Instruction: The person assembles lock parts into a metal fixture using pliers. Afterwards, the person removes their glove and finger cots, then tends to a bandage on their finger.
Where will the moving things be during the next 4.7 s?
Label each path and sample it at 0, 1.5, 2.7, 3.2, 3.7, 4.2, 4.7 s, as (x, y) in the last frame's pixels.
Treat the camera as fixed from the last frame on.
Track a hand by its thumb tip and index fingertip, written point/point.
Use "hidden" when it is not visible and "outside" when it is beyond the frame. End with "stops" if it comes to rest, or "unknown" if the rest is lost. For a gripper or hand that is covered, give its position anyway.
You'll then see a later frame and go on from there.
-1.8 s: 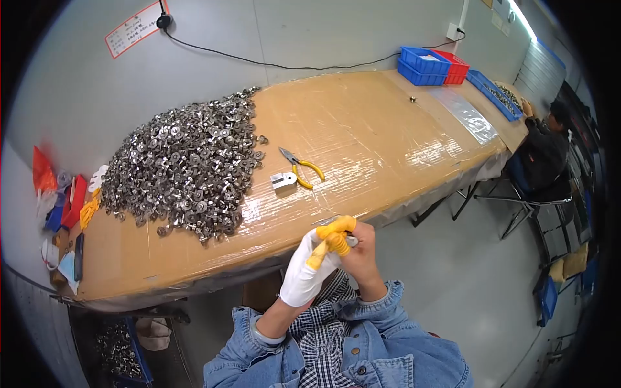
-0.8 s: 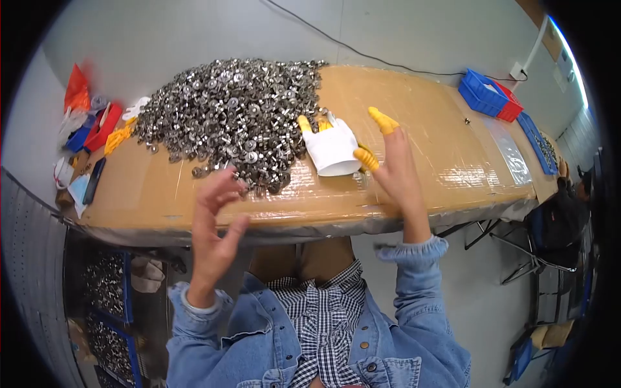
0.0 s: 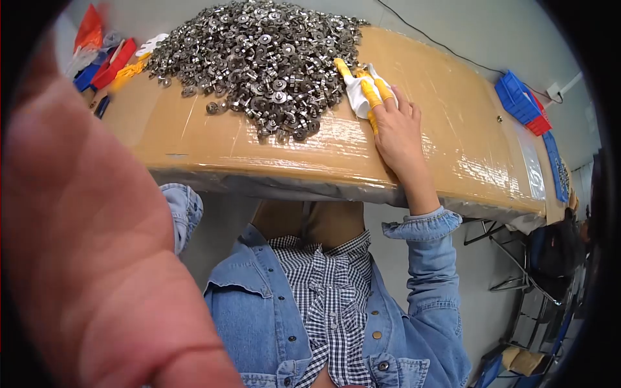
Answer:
yellow rubber finger cot: (374, 122) (364, 228) hidden (340, 139) stops
yellow rubber finger cot: (371, 94) hidden (345, 200) (340, 202) (336, 175) (332, 148) (335, 145)
yellow rubber finger cot: (384, 90) hidden (322, 211) (319, 213) (333, 204) (345, 196) (348, 196)
left hand: (341, 372)/outside (365, 244)/(383, 221) (336, 201)/(347, 178) (354, 142)/(350, 103) (339, 242)/(357, 223) (327, 150)/(333, 141) (344, 170)/(353, 141)
right hand: (375, 121)/(374, 95) (360, 209)/(323, 194) (361, 217)/(319, 192) (403, 194)/(319, 195) (385, 213)/(304, 231) (424, 192)/(356, 171) (427, 198)/(368, 169)

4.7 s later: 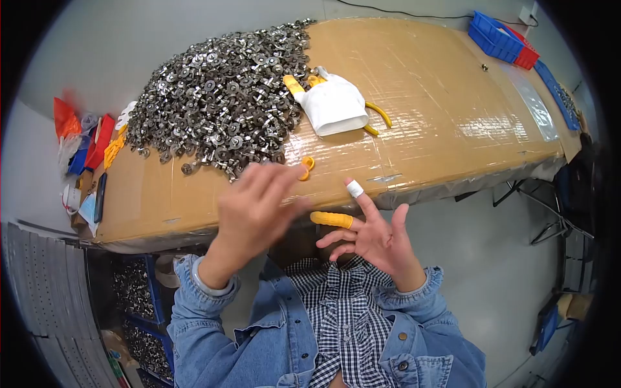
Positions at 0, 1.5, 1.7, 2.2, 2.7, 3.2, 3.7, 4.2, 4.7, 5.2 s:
yellow rubber finger cot: (332, 219) (323, 219) (325, 181) (326, 173) stops
white bandage strip: (354, 189) (364, 200) (373, 195) (359, 208) (344, 221) (330, 249) (348, 243) (330, 246) (309, 249) (316, 241)
left hand: (311, 201)/(308, 169) (320, 226)/(326, 212) (321, 186)/(327, 170) (343, 223)/(349, 206) (329, 229)/(337, 222) (330, 232)/(325, 237) (300, 246)/(315, 219) (325, 258)/(328, 265) (312, 255)/(319, 254) (320, 257)/(326, 251)
right hand: (413, 201)/(345, 184) (428, 206)/(355, 191) (431, 200)/(365, 187) (416, 201)/(337, 209) (412, 204)/(330, 218) (340, 270)/(339, 261) (375, 263)/(342, 238) (334, 265)/(328, 234) (334, 268)/(315, 253) (318, 230)/(316, 223)

